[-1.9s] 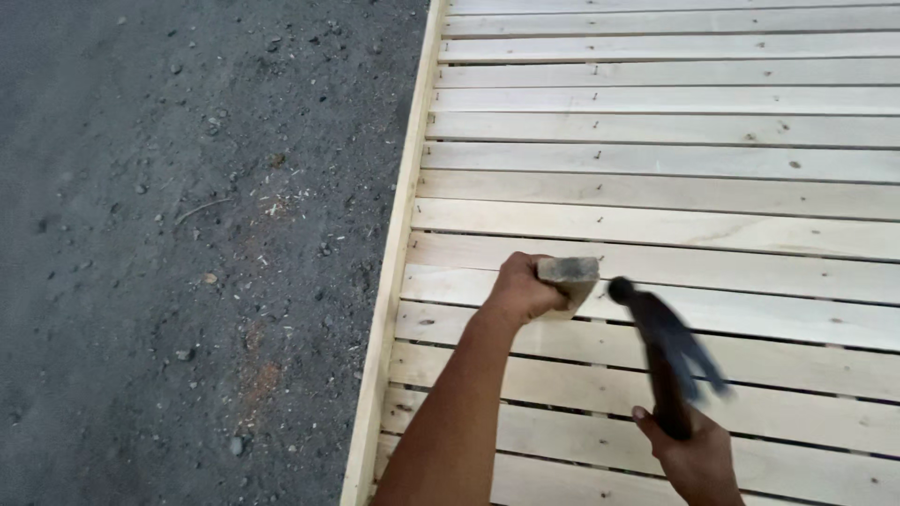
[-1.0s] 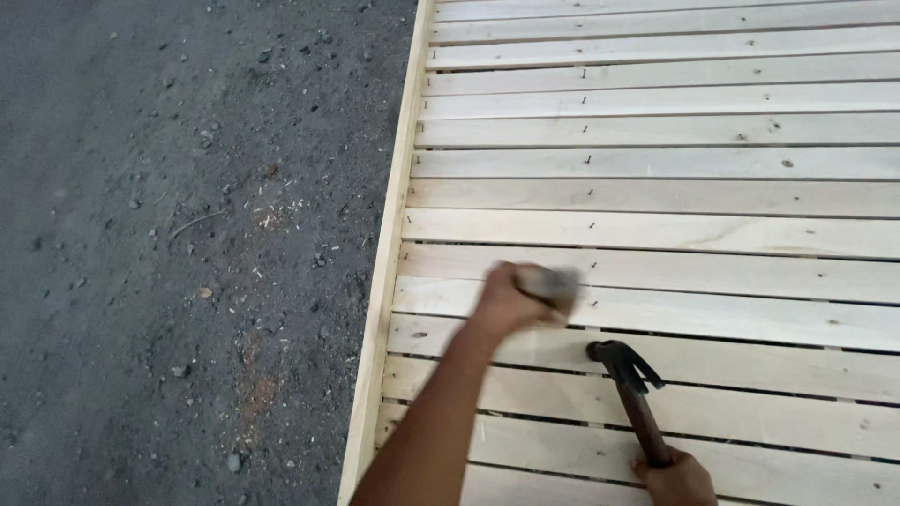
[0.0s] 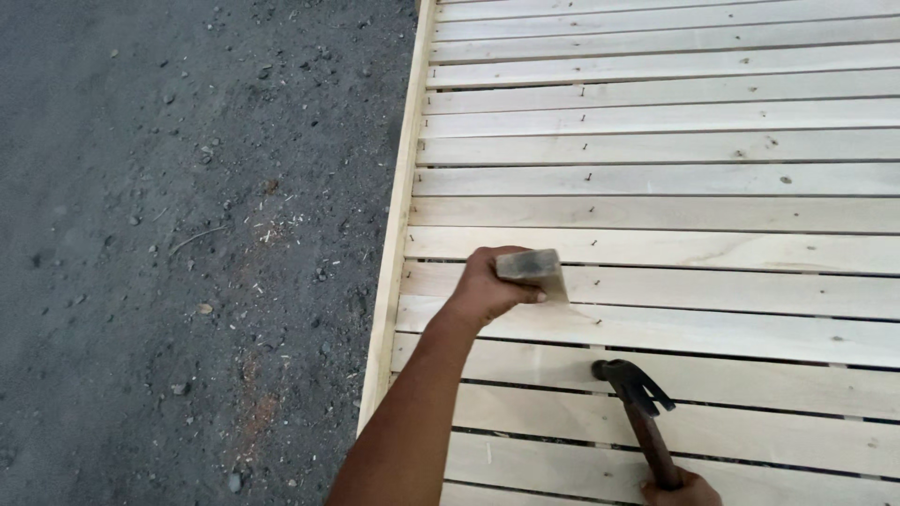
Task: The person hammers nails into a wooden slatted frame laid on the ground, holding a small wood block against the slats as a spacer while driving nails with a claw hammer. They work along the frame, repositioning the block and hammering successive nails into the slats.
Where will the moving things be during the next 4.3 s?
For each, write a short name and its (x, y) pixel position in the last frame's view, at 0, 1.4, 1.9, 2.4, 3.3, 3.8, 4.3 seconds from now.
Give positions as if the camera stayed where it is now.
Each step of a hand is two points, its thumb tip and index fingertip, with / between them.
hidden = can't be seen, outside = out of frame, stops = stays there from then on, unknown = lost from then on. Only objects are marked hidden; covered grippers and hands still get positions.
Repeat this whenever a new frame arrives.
claw hammer with brown handle: (640, 413) (679, 306) (645, 312) (660, 309) (705, 309) (638, 347) (638, 357)
small wood block: (536, 274) (570, 272) (564, 275) (568, 273) (574, 281) (576, 286) (578, 278)
left hand: (545, 299)/(543, 262) (570, 296)/(570, 268) (578, 291)/(574, 275) (574, 296)/(570, 271) (574, 304)/(575, 277) (581, 306)/(578, 276) (583, 299)/(578, 274)
right hand: (632, 476)/(646, 464) (643, 383)/(672, 405) (636, 386)/(666, 404) (640, 385)/(664, 403) (663, 383)/(682, 398) (633, 415)/(651, 435) (634, 413)/(652, 428)

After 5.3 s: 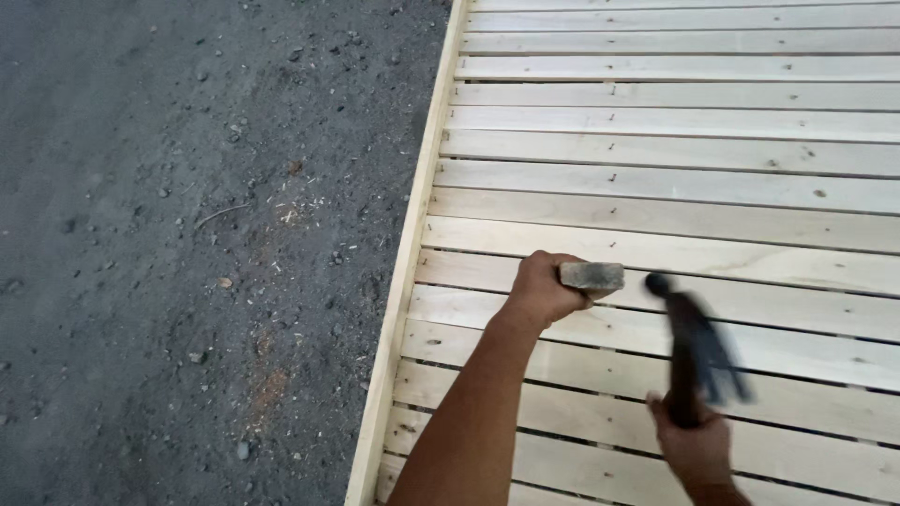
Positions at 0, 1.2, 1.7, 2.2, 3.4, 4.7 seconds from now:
claw hammer with brown handle: (689, 344) (651, 364) (687, 285) (681, 306) (648, 342) (642, 360)
small wood block: (592, 281) (585, 270) (580, 279) (585, 282) (556, 282) (531, 266)
left hand: (599, 300)/(593, 276) (583, 292)/(580, 263) (585, 297)/(585, 276) (588, 300)/(588, 287) (563, 301)/(561, 269) (546, 236)/(517, 195)
right hand: (646, 405)/(661, 413) (649, 429)/(672, 446) (653, 364)/(669, 382) (662, 379)/(686, 394) (649, 410)/(665, 416) (617, 407)/(634, 412)

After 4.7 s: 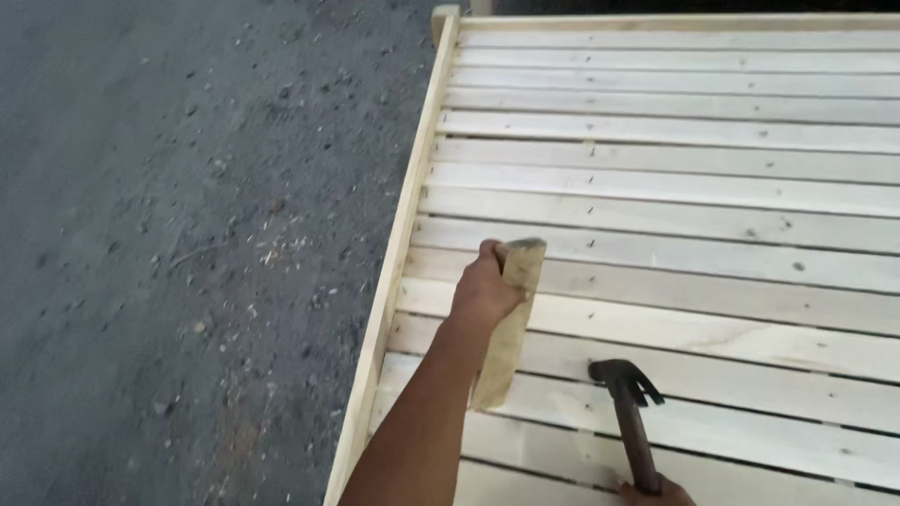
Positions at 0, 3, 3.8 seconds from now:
claw hammer with brown handle: (629, 416) (634, 395) (638, 391)
small wood block: (512, 323) (498, 353) (549, 277)
left hand: (528, 293)/(499, 249) (504, 323)/(490, 282) (558, 270)/(548, 232)
right hand: (602, 468)/(621, 472) (610, 445)/(631, 453) (611, 447)/(635, 460)

